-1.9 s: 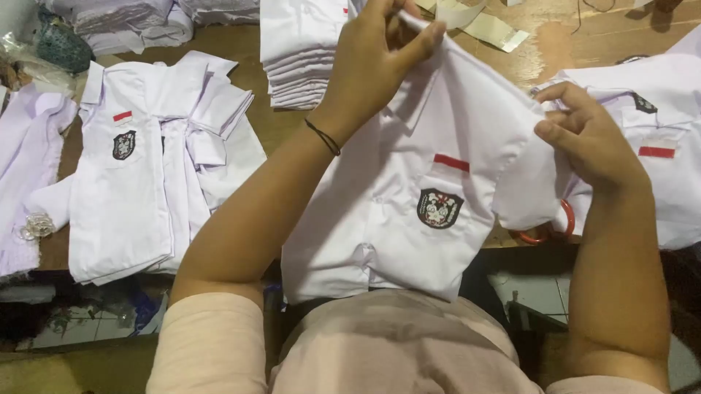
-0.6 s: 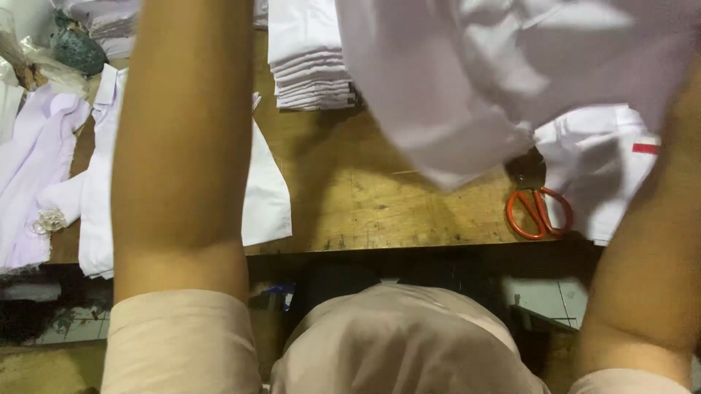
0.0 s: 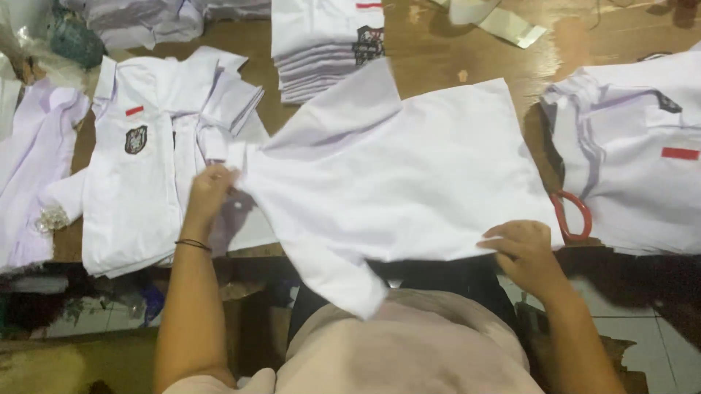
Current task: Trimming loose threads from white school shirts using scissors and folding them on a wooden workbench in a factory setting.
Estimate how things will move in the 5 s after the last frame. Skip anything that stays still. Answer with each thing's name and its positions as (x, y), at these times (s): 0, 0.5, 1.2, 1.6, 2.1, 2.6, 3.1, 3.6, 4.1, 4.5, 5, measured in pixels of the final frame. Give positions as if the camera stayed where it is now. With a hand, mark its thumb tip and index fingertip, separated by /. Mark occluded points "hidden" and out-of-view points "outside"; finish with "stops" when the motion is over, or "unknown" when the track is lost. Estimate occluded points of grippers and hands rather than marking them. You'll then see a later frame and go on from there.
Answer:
white school shirt with badge: (389, 181) (384, 183) (390, 182) (384, 184) (381, 184) (377, 173) (381, 167) stops
left hand: (237, 172)/(234, 180) (248, 262)/(248, 241) (268, 290)/(266, 287) (294, 272)/(275, 271) (294, 303)/(276, 287) (258, 241)/(243, 266) (258, 222)/(274, 203) (257, 233)/(264, 217) (253, 237)/(264, 211) (254, 235)/(263, 207) (261, 236)/(263, 210)
right hand: (502, 249)/(481, 249) (548, 257)/(522, 237) (550, 236)/(544, 224) (540, 231)/(539, 229) (539, 221)/(531, 217) (553, 186)/(559, 193) (541, 175)/(544, 183) (536, 181)/(544, 187) (529, 182)/(540, 182) (525, 183)/(539, 187) (430, 204)/(431, 179)

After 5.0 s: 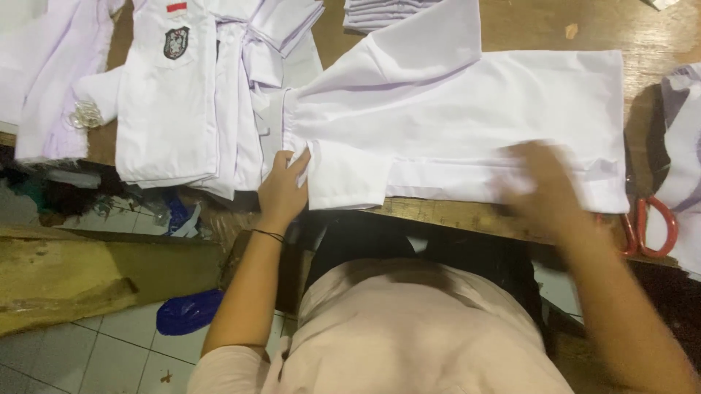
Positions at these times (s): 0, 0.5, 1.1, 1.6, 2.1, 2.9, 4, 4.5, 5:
white school shirt with badge: (449, 126) (452, 125) (444, 128) (447, 128) (447, 125) (449, 121) (463, 125) stops
left hand: (301, 180)/(308, 152) (306, 170)/(307, 149) (376, 186)/(377, 157) (381, 190)/(378, 155) (298, 113)/(323, 127) (342, 137)/(332, 111) (335, 144)/(312, 124) (321, 136)/(314, 140) (321, 137)/(315, 137)
right hand: (497, 183)/(506, 154) (389, 126)/(389, 132) (380, 122)/(391, 102) (397, 106)/(401, 86) (377, 184)/(367, 177) (400, 165)/(394, 153) (600, 180)/(614, 168) (619, 159)/(626, 162) (601, 153)/(613, 163)

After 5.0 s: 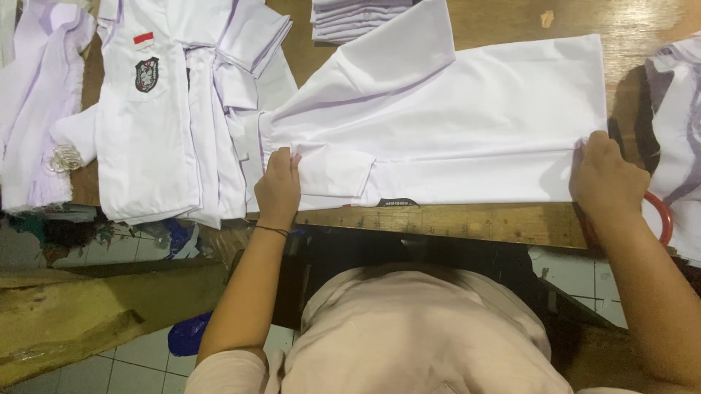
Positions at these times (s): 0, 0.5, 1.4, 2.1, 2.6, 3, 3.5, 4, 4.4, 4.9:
white school shirt with badge: (435, 129) (427, 128) (427, 128) (434, 129) (424, 129) (429, 148) stops
left hand: (295, 159)/(290, 158) (292, 159)/(278, 144) (386, 178)/(367, 147) (369, 76)/(333, 23) (306, 52)/(305, 44) (302, 141)/(312, 138) (280, 104)/(287, 83) (260, 101)/(271, 92) (270, 107)/(274, 81) (273, 110)/(293, 104)
right hand: (582, 145)/(595, 153) (578, 144)/(602, 137) (483, 171)/(496, 137) (558, 59)/(572, 13) (579, 56)/(583, 46) (584, 121)/(573, 109) (595, 69)/(607, 67) (596, 77)/(592, 75) (596, 80)/(593, 72) (599, 89)/(595, 77)

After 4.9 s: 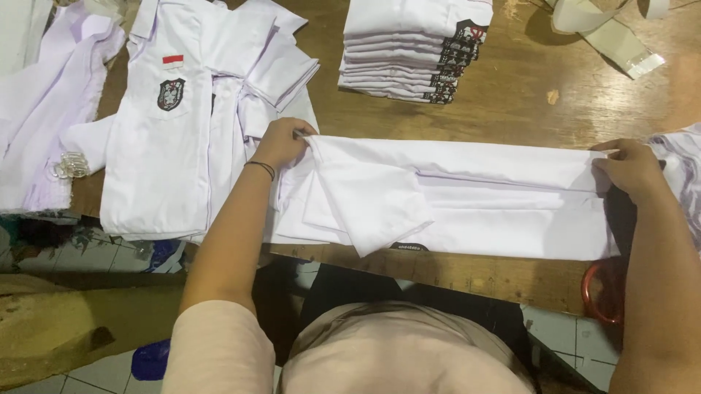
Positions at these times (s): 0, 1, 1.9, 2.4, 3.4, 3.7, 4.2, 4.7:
left hand: (297, 145)/(317, 142) (330, 201)/(351, 192) (338, 202)/(335, 209) (361, 188)/(361, 168) (324, 135)/(321, 142) (322, 134)/(320, 140) (393, 192)/(389, 166) (385, 196)/(383, 173)
right hand: (597, 162)/(594, 151) (450, 205)/(435, 191) (413, 207)/(408, 207) (450, 170)/(455, 161) (574, 142)/(585, 152) (568, 140)/(578, 149) (469, 186)/(477, 162) (575, 190)/(614, 169)

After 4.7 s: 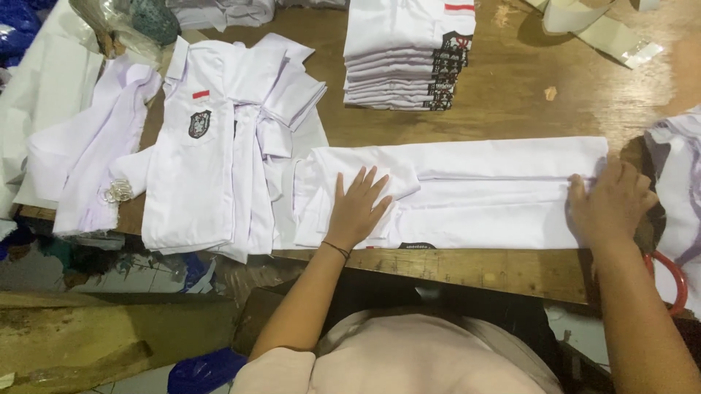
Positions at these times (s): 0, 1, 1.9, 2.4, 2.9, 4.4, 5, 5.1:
white school shirt with badge: (449, 195) (449, 198) (442, 200) (443, 200) (435, 197) (417, 200) stops
left hand: (389, 199)/(387, 178) (391, 202)/(390, 185) (571, 216)/(570, 186) (563, 213)/(565, 184) (558, 209)/(558, 190) (514, 148)/(511, 144) (543, 149)/(532, 157) (542, 148)/(536, 151)
right hand: (575, 181)/(612, 158) (600, 175)/(628, 165) (597, 167)/(601, 170) (604, 169)/(599, 185) (598, 164)/(588, 159) (546, 262)/(555, 219) (538, 252)/(540, 224) (535, 252)/(537, 223)

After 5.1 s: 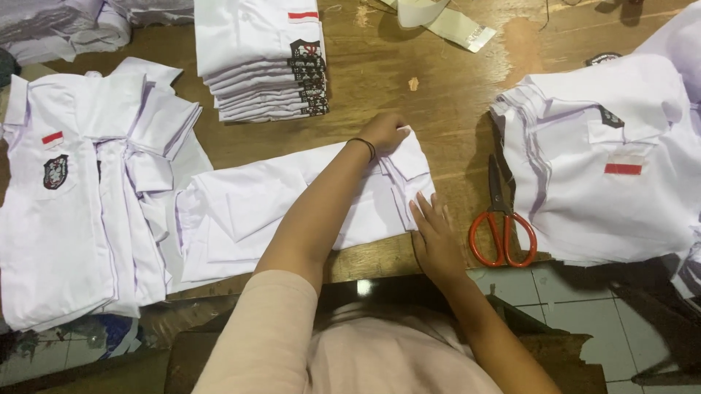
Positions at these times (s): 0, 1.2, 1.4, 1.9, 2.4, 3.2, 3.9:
white school shirt with badge: (305, 204) (305, 204) (303, 206) (290, 205) (241, 208) (249, 201) (243, 209)
left hand: (408, 132)/(406, 134) (422, 192)/(422, 162) (416, 189)/(419, 163) (384, 165)/(389, 158) (253, 176)/(260, 176) (196, 206)/(202, 208) (189, 216)/(192, 220)
right hand: (414, 229)/(408, 202) (423, 196)/(430, 193) (415, 179)/(425, 185) (393, 170)/(394, 164) (282, 211)/(277, 189) (234, 309)/(221, 292) (327, 282)/(300, 255)

